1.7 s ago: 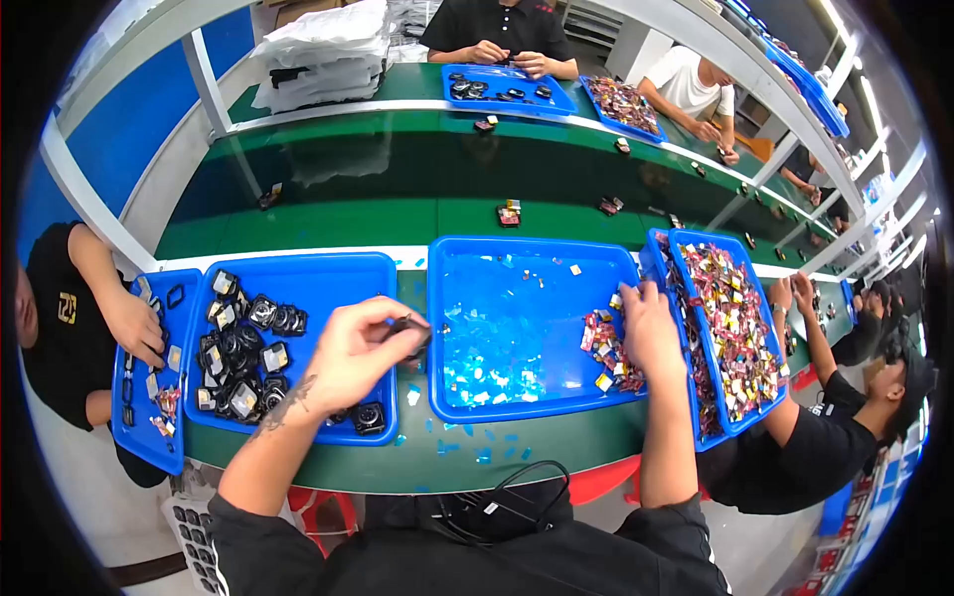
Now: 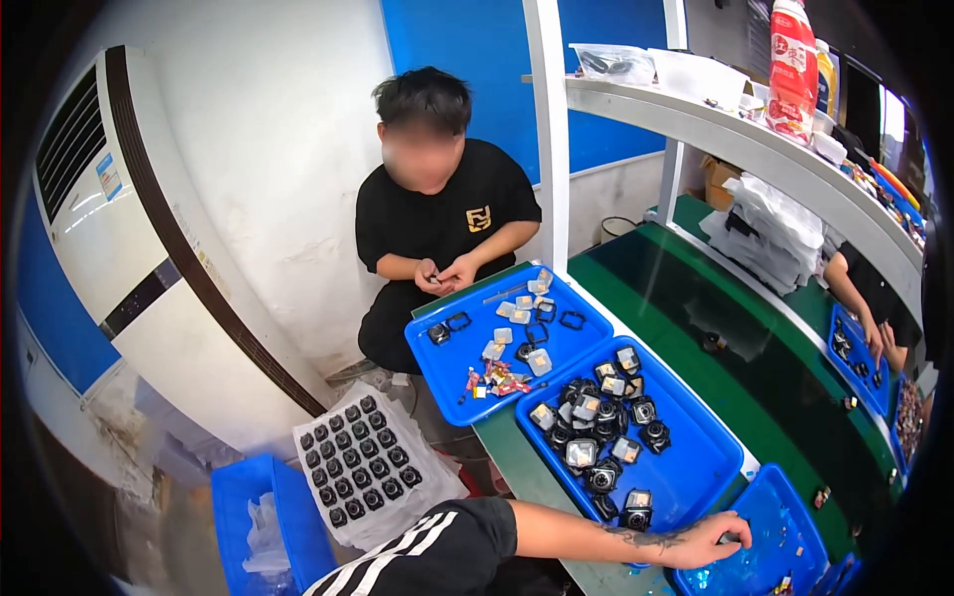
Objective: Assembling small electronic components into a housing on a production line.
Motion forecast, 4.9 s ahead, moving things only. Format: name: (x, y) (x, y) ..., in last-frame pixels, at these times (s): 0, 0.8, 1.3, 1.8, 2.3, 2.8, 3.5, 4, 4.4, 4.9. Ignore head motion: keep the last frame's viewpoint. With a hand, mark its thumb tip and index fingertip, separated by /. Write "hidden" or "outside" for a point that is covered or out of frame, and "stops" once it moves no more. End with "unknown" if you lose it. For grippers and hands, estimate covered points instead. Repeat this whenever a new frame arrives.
black square watch housing: (729, 538) (728, 518) (722, 492) (722, 496) (722, 506) (731, 540) (728, 498) (722, 478) stops
red circuit board with wired battery: hidden (719, 566) (717, 535) (721, 533) hidden hidden hidden (726, 513) stops
left hand: (733, 548)/(740, 545) (722, 558)/(734, 545) (729, 516)/(732, 513) (731, 517)/(734, 515) (735, 532)/(731, 532) (722, 572)/(718, 567) (729, 532)/(734, 522) (737, 503)/(736, 497) stops
right hand: outside (729, 558)/(725, 554) (702, 562)/(708, 550) (770, 583)/(779, 568) (767, 591)/(772, 591) (741, 567)/(739, 568) (762, 530)/(767, 522) (706, 550)/(716, 541) (700, 551)/(713, 543) (715, 552)/(722, 543)

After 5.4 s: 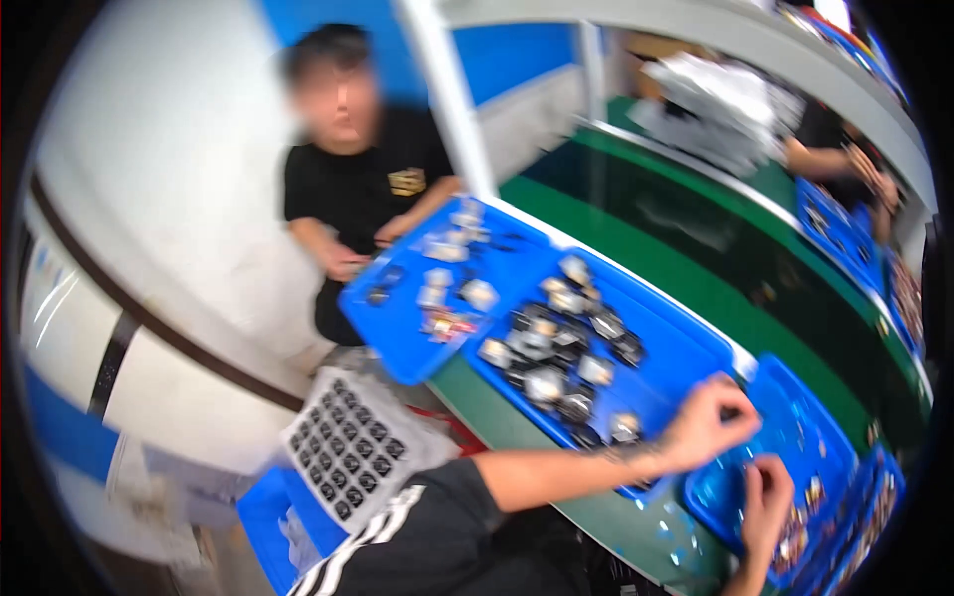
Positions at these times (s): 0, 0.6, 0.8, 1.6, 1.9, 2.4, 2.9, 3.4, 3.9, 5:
black square watch housing: (729, 410) (756, 390) (754, 399) (758, 397) (730, 409) (746, 414) (794, 434) (794, 433) (798, 436) (784, 450)
red circuit board with wired battery: (765, 424) (766, 418) (764, 428) (767, 427) (762, 442) (753, 468) (780, 462) (778, 464) (782, 465) (786, 472)
left hand: (751, 426)/(745, 419) (737, 410)/(734, 409) (734, 416)/(730, 414) (736, 418)/(731, 417) (734, 437)/(732, 428) (727, 414)/(741, 378) (732, 449)/(758, 412) (733, 450)/(759, 414) (739, 445)/(760, 411) (725, 470)/(737, 468)
right hand: (751, 469)/(750, 471) (747, 460)/(755, 442) (750, 464)/(755, 447) (805, 468)/(814, 458) (760, 443)/(767, 425) (744, 451)/(751, 438) (752, 454)/(759, 447) (744, 446)/(750, 444) (742, 455)/(772, 445) (750, 478)/(755, 468)

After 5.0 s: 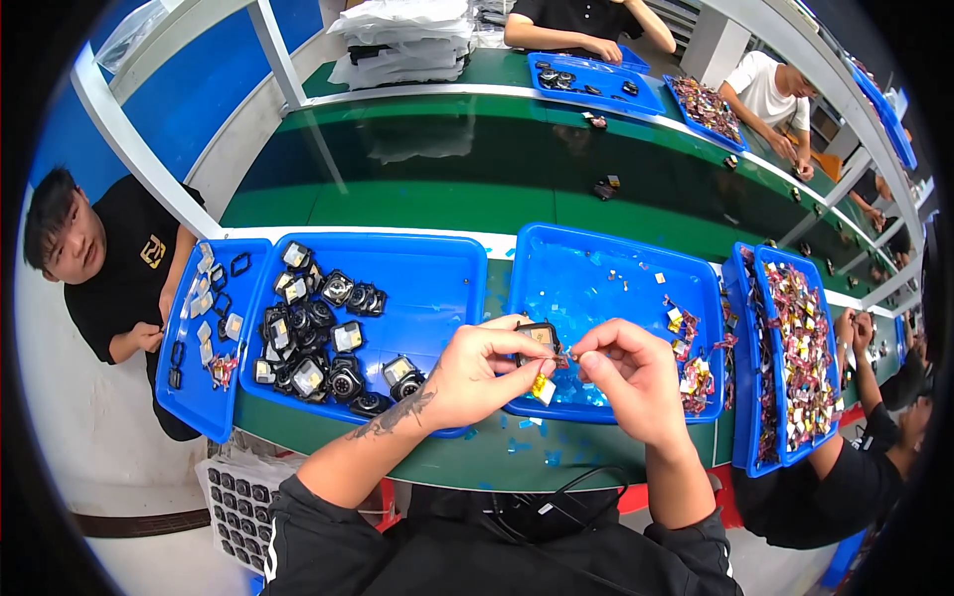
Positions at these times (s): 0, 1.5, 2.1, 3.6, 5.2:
black square watch housing: (537, 341) (570, 261) (637, 215) stops
black square watch housing: hidden hidden (442, 321) (540, 336) (566, 342)
red circuit board with wired battery: (555, 367) (579, 279) (635, 210) stops
left hand: (541, 369)/(555, 360) (485, 340)/(500, 305) (434, 310)/(439, 302) (565, 368)/(567, 364) (551, 366)/(568, 327)
right hand: (576, 364)/(577, 351) (589, 266)/(596, 225) (635, 199)/(637, 195) (602, 343)/(602, 321) (565, 363)/(570, 353)

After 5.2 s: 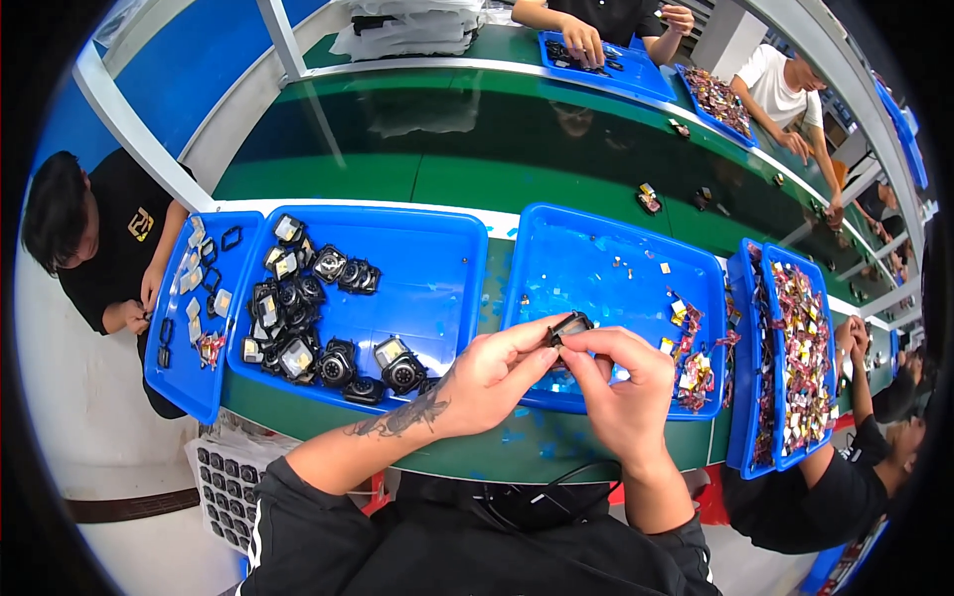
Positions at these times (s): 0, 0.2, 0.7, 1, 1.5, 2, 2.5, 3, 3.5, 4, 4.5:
black square watch housing: (569, 329) (570, 332) (576, 331) (581, 336) (586, 332) (574, 347) (578, 356) (577, 344) (579, 356) (612, 216) (661, 203)
black square watch housing: (404, 372) (404, 372) (404, 372) (404, 372) (404, 372) (404, 372) (404, 372) (404, 372) (404, 372) (410, 353) (415, 333)
red circuit board with wired battery: (560, 362) (562, 365) (569, 366) (573, 370) (594, 368) (584, 384) (590, 387) (597, 375) (591, 374) (614, 221) (669, 204)
left hand: (553, 354)/(572, 314) (546, 364)/(563, 321) (549, 360)/(569, 319) (546, 366)/(562, 320) (539, 342)/(556, 301) (547, 373)/(569, 350) (557, 385)/(571, 371) (552, 377)/(577, 347) (559, 373)/(580, 328) (445, 359)/(448, 323) (415, 360)/(414, 351)
right hand: (568, 352)/(573, 342) (573, 351)/(572, 343) (570, 353)/(571, 348) (568, 358)/(572, 357) (584, 352)/(606, 342) (581, 376)/(582, 370) (574, 376)/(592, 356) (581, 366)/(606, 356) (584, 358)/(613, 335) (625, 219)/(625, 194) (614, 199)/(613, 198)

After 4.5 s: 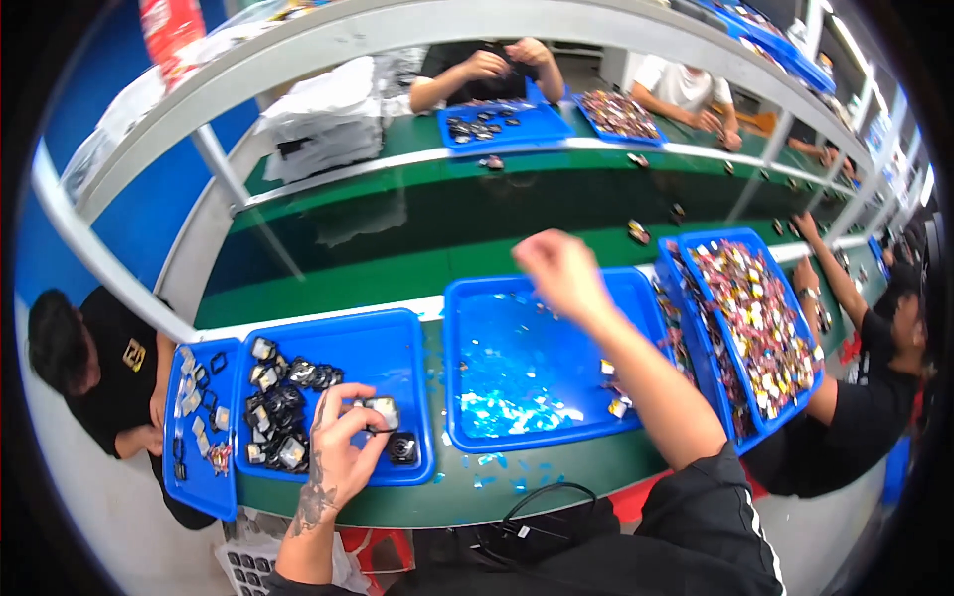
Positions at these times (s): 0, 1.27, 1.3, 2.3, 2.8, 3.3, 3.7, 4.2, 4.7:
black square watch housing: (379, 414) (489, 390) (488, 390) (493, 398) (507, 387) (508, 388) (508, 393) (501, 381) (504, 403)
left hand: (384, 436)/(379, 428) (521, 422)/(521, 400) (523, 424)/(522, 404) (501, 406)/(514, 380) (507, 412)/(514, 369) (505, 415)/(513, 371) (508, 419)/(513, 376) (487, 406)/(501, 375) (509, 422)/(518, 403)
right hand: (520, 257)/(523, 254) (528, 399)/(532, 387) (522, 402)/(527, 390) (527, 414)/(527, 402) (516, 403)/(514, 393) (518, 404)/(516, 394) (515, 405)/(518, 399) (530, 422)/(533, 410) (539, 409)/(541, 403)

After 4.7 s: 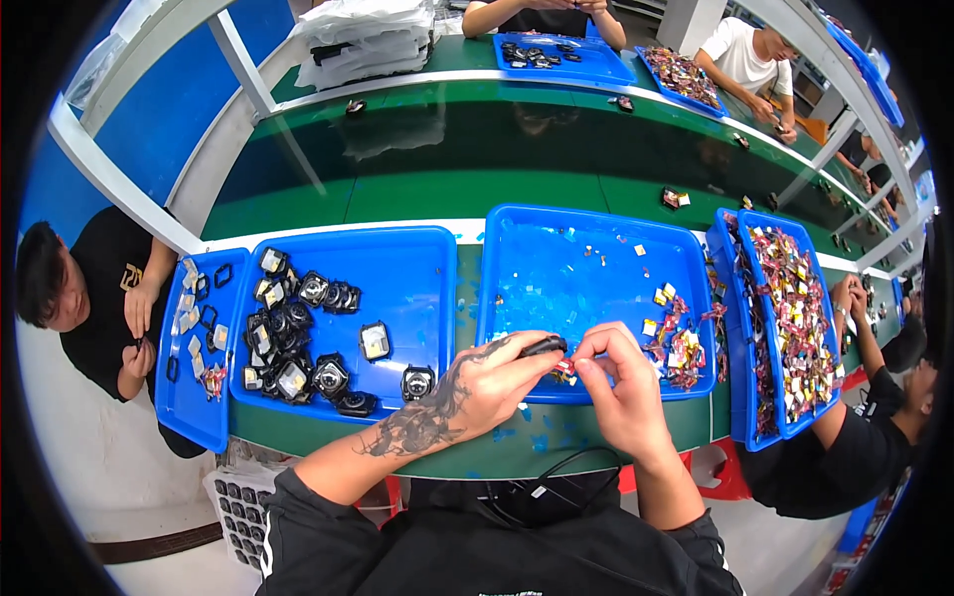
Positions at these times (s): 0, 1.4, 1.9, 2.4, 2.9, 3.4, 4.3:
black square watch housing: (543, 349) (546, 339) (550, 344) (530, 340) (523, 300) (539, 305) (578, 180)
red circuit board with wired battery: (565, 368) (560, 362) (559, 369) (534, 363) hidden hidden (577, 182)
left hand: (543, 371)/(557, 351) (544, 368)/(563, 321) (542, 369)/(559, 327) (544, 354)/(540, 294) (556, 301)/(557, 255) (558, 323)/(565, 291) unknown
right hand: (577, 361)/(580, 354) (568, 356)/(589, 351) (563, 354)/(586, 348) (554, 349)/(565, 307) (561, 293)/(567, 254) (574, 306)/(583, 268) (587, 179)/(592, 161)

